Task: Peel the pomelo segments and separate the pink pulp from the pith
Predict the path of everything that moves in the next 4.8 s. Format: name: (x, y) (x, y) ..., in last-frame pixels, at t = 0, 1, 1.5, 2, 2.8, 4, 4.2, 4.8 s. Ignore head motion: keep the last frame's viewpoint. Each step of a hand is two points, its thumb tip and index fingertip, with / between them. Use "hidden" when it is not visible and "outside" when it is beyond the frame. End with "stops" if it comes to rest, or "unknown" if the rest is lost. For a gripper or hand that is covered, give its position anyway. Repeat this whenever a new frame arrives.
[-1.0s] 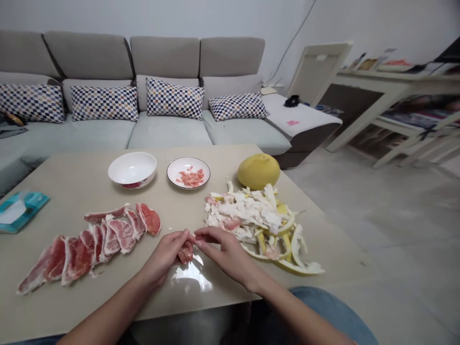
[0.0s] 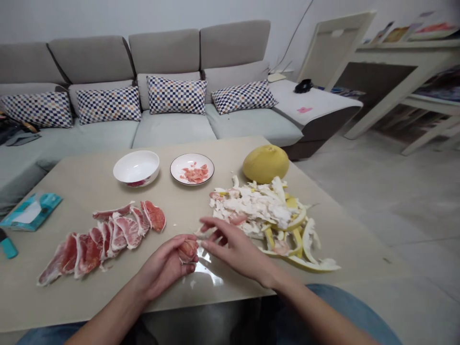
pink pomelo segment with membrane: (188, 251) (169, 266) (166, 264) (161, 260) (154, 250) (159, 250) (153, 247) (167, 264)
small bit of pink pulp: hidden hidden (182, 267) (182, 254) (189, 176) hidden hidden hidden
left hand: (186, 238)/(196, 240) (176, 271)/(172, 265) (170, 268)/(168, 263) (165, 264)/(166, 258) (150, 243)/(160, 239) (155, 246)/(162, 241) (153, 247)/(156, 242) (169, 269)/(170, 260)
right hand: (204, 241)/(200, 224) (174, 257)/(180, 260) (177, 248)/(179, 258) (182, 242)/(180, 250) (185, 178)/(183, 179) (193, 186)/(188, 183) (184, 197)/(181, 197) (178, 260)/(177, 266)

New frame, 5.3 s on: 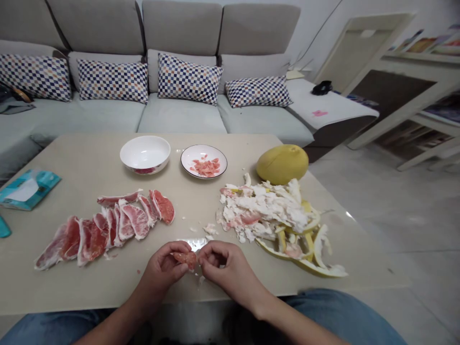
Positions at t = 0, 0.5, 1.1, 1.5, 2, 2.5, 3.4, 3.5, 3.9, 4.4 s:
pink pomelo segment with membrane: (186, 259) (185, 259) (185, 264) (186, 251) (181, 250) (185, 253) (183, 254) (183, 254) (186, 257) (185, 259)
left hand: (189, 265)/(187, 255) (189, 266)/(190, 258) (194, 267)/(191, 255) (181, 251)/(189, 242) (183, 252)/(189, 250) (188, 256)/(193, 254) (186, 254)/(192, 254) (186, 254)/(192, 254) (191, 261)/(194, 259) (192, 265)/(193, 261)
right hand: (199, 264)/(197, 264) (197, 259)/(194, 264) (208, 253)/(205, 261) (220, 228)/(222, 237) (214, 237)/(205, 231) (202, 252)/(199, 255) (209, 242)/(214, 252) (211, 240)/(210, 238) (191, 265)/(191, 257) (191, 265)/(191, 260)

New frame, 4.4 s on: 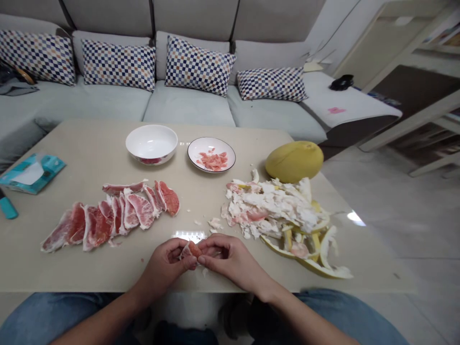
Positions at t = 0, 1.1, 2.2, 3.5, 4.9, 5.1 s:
pink pomelo segment with membrane: (191, 251) (191, 254) (191, 248) (178, 256) hidden hidden
peeled chunk of pink pulp: hidden hidden hidden (202, 254) (207, 247) (207, 245)
left hand: (198, 258)/(198, 254) (198, 265)/(194, 256) (192, 252)/(191, 242) (190, 256)/(191, 254) (176, 240)/(180, 242) (192, 260)/(191, 238)
right hand: (198, 257)/(197, 252) (196, 255)/(195, 256) (202, 243)/(198, 239) (197, 262)/(192, 250) (203, 248)/(200, 241) (203, 253)/(200, 236)

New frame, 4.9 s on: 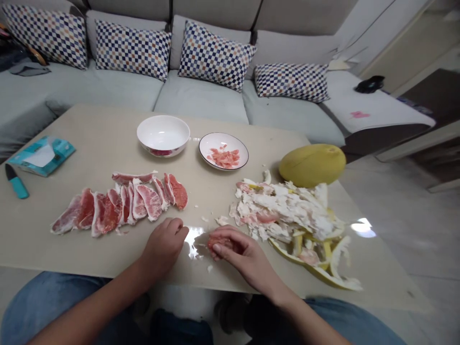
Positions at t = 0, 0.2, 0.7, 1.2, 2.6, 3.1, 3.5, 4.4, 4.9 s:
peeled chunk of pink pulp: (218, 245) (218, 243) (207, 249) (206, 248) (210, 246) (213, 245) (243, 155) (251, 156) (253, 154)
left hand: (183, 234)/(187, 237) (201, 257)/(200, 234) (206, 253)/(203, 247) (206, 252)/(203, 248) (205, 251)/(203, 238) (206, 252)/(201, 247) (216, 167)/(215, 168) (256, 158)/(249, 165) (257, 158)/(250, 162)
right hand: (214, 246)/(211, 238) (213, 250)/(211, 233) (215, 251)/(211, 238) (232, 238)/(230, 250) (220, 238)/(212, 241) (220, 238)/(211, 242) (243, 154)/(242, 157) (254, 150)/(251, 156) (259, 146)/(252, 157)

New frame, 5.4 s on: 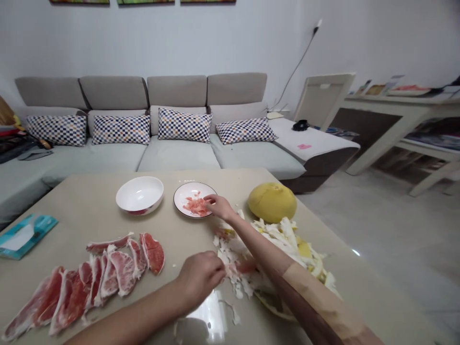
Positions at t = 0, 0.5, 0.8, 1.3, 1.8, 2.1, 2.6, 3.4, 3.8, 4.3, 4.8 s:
pink pomelo segment with membrane: (148, 309) (148, 309) (148, 309) (150, 305) (176, 319) (175, 322) (172, 336) (172, 329) (174, 335) (172, 334) (168, 327)
left hand: (224, 271)/(224, 276) outside unknown
right hand: (204, 198)/(204, 196) (204, 199)/(204, 196) (201, 194)/(202, 189) (200, 296)/(191, 292) (180, 310)/(172, 312) (182, 305)/(174, 310) (170, 315)/(178, 329) (168, 315)/(175, 331) (168, 319)/(176, 335) (172, 309)/(178, 328) (164, 326)/(178, 323)

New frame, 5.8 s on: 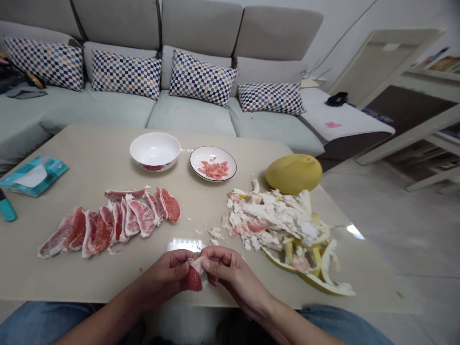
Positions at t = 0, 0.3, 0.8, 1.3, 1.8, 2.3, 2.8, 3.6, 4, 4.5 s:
pink pomelo segment with membrane: (194, 274) (196, 273) (194, 273) (195, 274) (197, 260) (194, 263) (194, 265) (189, 256) (187, 259) (189, 265)
left hand: (191, 265)/(201, 265) (193, 267)/(200, 264) (198, 269)/(195, 263) (194, 269)/(197, 265) (194, 268)/(198, 242) (199, 266)/(199, 253) (193, 257)/(195, 251) (191, 251)/(192, 242) (193, 256)/(193, 247) (198, 268)/(200, 256)
right hand: (202, 260)/(200, 264) (205, 258)/(204, 261) (198, 265)/(204, 272) (203, 252)/(206, 263) (203, 252)/(205, 258) (202, 251)/(203, 258) (207, 249)/(204, 255) (210, 241)/(205, 233) (200, 254)/(200, 260) (210, 246)/(211, 253)

